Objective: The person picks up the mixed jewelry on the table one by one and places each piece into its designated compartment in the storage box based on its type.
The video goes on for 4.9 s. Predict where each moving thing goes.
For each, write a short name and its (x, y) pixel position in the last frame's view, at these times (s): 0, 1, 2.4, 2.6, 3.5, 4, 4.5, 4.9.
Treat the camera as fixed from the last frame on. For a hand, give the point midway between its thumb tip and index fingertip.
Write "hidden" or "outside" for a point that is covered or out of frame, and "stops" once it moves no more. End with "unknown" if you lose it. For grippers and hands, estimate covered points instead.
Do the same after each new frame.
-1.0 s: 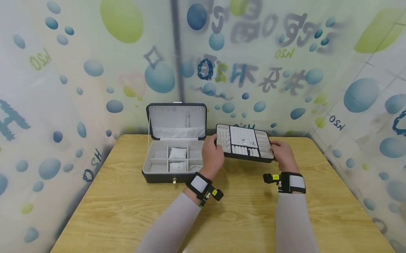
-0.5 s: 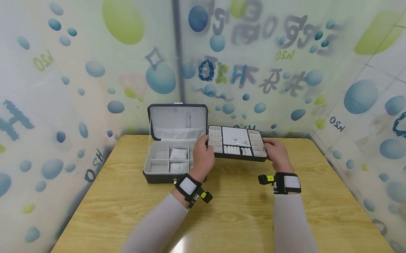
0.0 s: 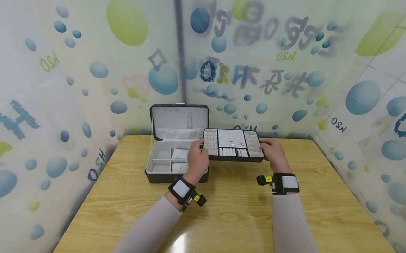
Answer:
jewelry tray with white compartments: (233, 145) (219, 150) (192, 150) (190, 151) (180, 154) stops
left hand: (201, 143) (187, 151) (160, 150) (157, 150) (145, 152) stops
right hand: (257, 142) (243, 143) (217, 147) (214, 149) (203, 154) stops

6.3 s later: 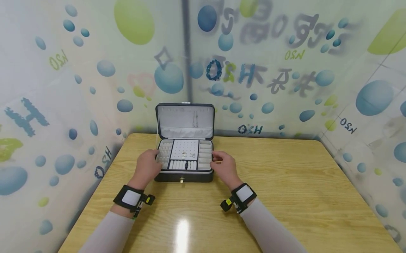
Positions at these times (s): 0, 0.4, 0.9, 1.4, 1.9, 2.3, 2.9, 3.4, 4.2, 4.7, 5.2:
left hand: (155, 157) (155, 158) (155, 158) (157, 162) (157, 163) (157, 159) (150, 133) (152, 134) (153, 134) (151, 131) (151, 130)
right hand: (208, 157) (208, 157) (207, 158) (208, 158) (207, 159) (206, 159) (208, 143) (210, 138) (210, 135) stops

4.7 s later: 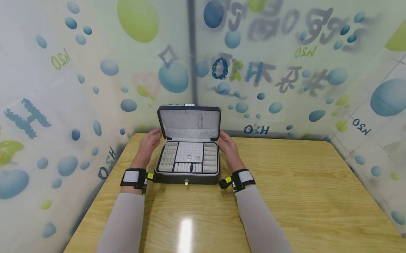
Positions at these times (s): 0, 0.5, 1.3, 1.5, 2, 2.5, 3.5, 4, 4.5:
navy jewelry box lid: (190, 123) (189, 125) (188, 131) (188, 132) (187, 135) (186, 141) (187, 148) (187, 152) (187, 154)
left hand: (155, 131) (155, 130) (153, 132) (153, 133) (152, 135) (153, 142) (154, 153) (155, 157) (156, 160)
right hand: (216, 134) (217, 134) (218, 137) (218, 138) (218, 139) (217, 142) (216, 153) (216, 157) (216, 158)

